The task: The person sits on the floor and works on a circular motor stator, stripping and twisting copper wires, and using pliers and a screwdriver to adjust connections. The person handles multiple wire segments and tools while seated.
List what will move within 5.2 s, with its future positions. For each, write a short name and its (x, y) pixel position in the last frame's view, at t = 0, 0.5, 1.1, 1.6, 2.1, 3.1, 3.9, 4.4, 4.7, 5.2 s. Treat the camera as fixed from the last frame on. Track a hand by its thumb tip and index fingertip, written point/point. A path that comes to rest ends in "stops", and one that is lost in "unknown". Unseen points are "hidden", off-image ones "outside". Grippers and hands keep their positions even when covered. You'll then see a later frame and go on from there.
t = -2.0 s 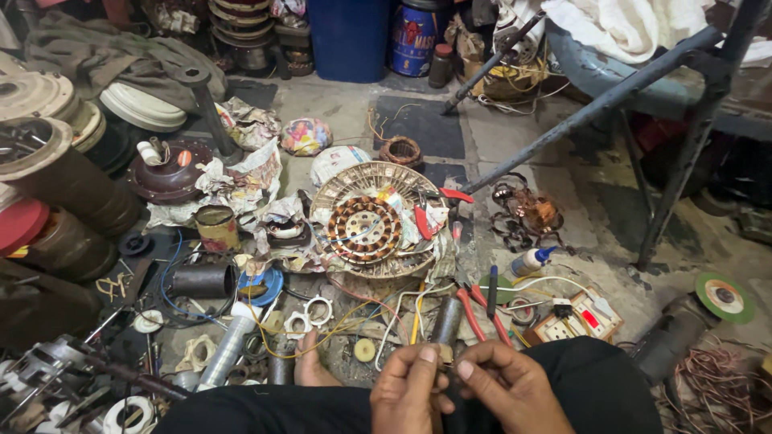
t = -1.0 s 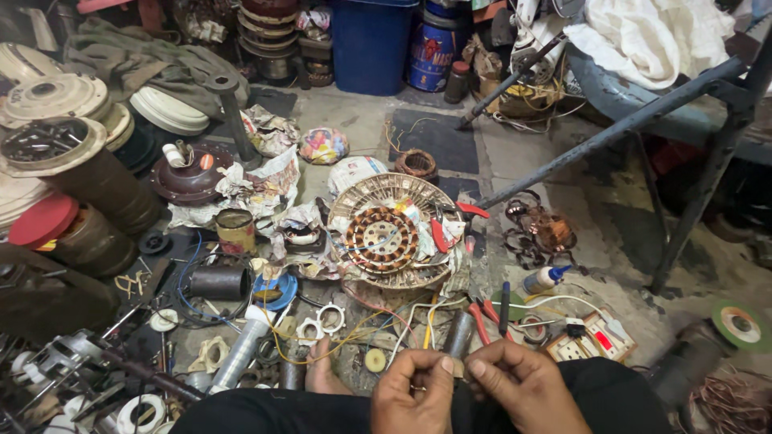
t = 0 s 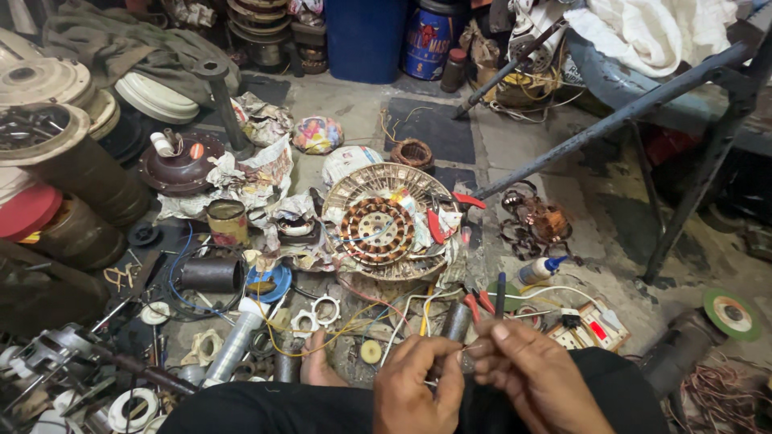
small piece of sandpaper: hidden hidden hidden hidden hidden (450, 354) (464, 342) (470, 342) (473, 342) (476, 374)
left hand: (456, 357)/(454, 350) (462, 362)/(458, 357) (455, 361)/(455, 351) (444, 351)/(440, 343) (427, 337)/(426, 334) (432, 355)/(428, 347) (440, 354)/(437, 347) (432, 347)/(430, 339) (450, 354)/(445, 344) (445, 356)/(441, 346)
right hand: (498, 336)/(483, 333) (488, 356)/(487, 331) (492, 344)/(492, 316) (473, 356)/(465, 355) (446, 358)/(442, 333) (446, 345)/(443, 351) (459, 349)/(460, 332) (524, 308)/(520, 297) (470, 353)/(469, 336) (488, 354)/(482, 340)

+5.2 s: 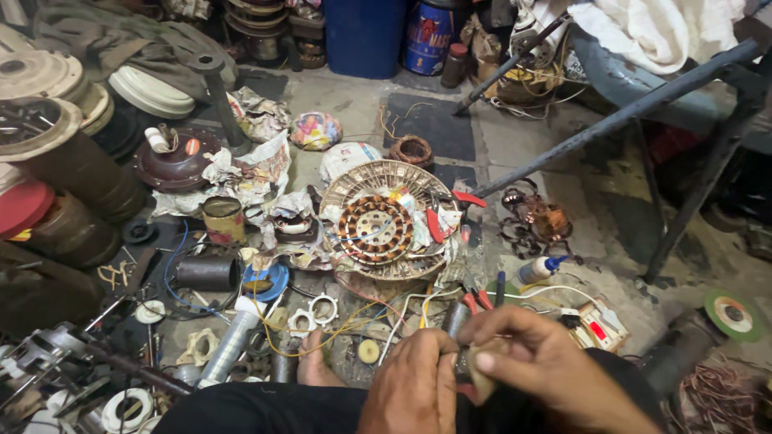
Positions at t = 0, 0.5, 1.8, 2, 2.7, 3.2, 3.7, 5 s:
small piece of sandpaper: (480, 374) (488, 376) (519, 399) (488, 371) (505, 363) (507, 327) (524, 332) (555, 353)
yellow lead wire with copper end: (425, 313) (427, 312) (433, 322) (437, 324) (432, 326) (437, 320) (430, 330) (421, 335)
left hand: (450, 355)/(446, 345) (451, 360)/(452, 364) (464, 375)/(457, 363) (465, 375)/(457, 363) (474, 368)/(464, 361) (460, 363)/(459, 368) (440, 372)/(440, 377) (461, 382)/(454, 392)
right hand: (493, 354)/(487, 339) (510, 367)/(506, 355) (525, 364)/(516, 352) (494, 352)/(491, 342) (485, 368)/(482, 353) (509, 353)/(499, 338) (507, 350)/(494, 351) (541, 337)/(533, 324)

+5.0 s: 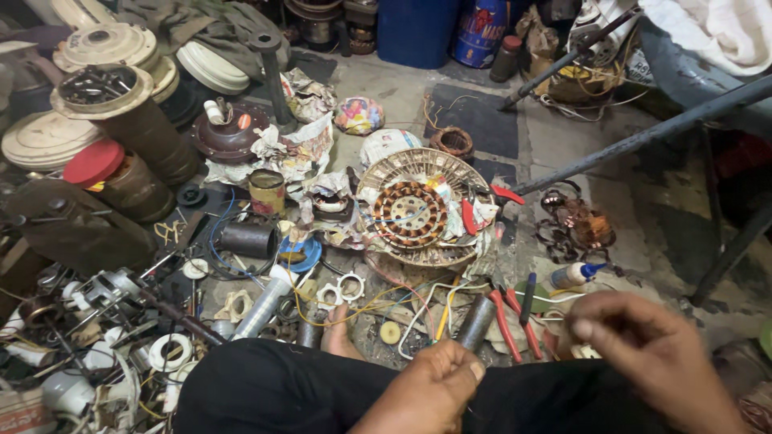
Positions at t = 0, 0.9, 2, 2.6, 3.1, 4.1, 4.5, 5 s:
small piece of sandpaper: (583, 351) (513, 376) (582, 319) (608, 365) hidden hidden hidden hidden
yellow lead wire with copper end: (444, 319) (456, 319) (460, 310) (448, 322) (440, 282) (445, 262) stops
left hand: (480, 369)/(473, 378) (494, 377)/(487, 361) (479, 365)/(477, 365) (436, 343)/(435, 348) (437, 248)/(437, 256) (427, 214)/(426, 217) (433, 220)/(432, 222) (437, 221)/(437, 224)
right hand: (569, 334)/(562, 320) (533, 361)/(531, 342) (558, 345)/(547, 330) (606, 340)/(595, 328) (457, 298)/(449, 288) (459, 230)/(451, 229) (453, 234)/(447, 233) (456, 235)/(451, 236)

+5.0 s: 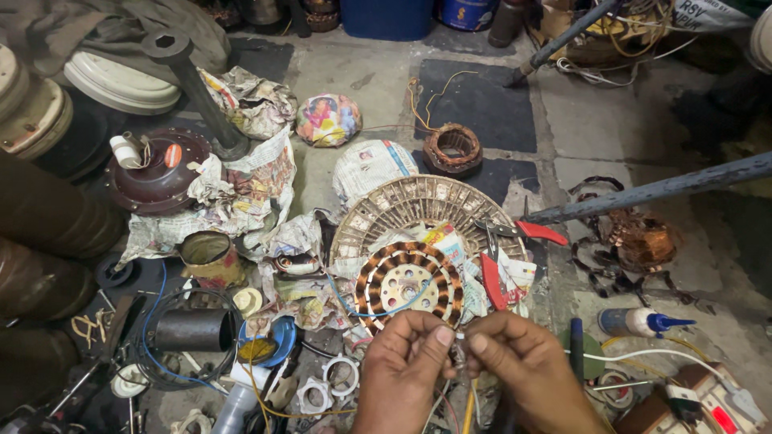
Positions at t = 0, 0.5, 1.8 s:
left hand: (447, 332)/(446, 333) (456, 346)/(450, 344) (448, 335)/(452, 335)
right hand: (476, 343)/(469, 341) (501, 326)/(486, 322) (486, 343)/(477, 348)

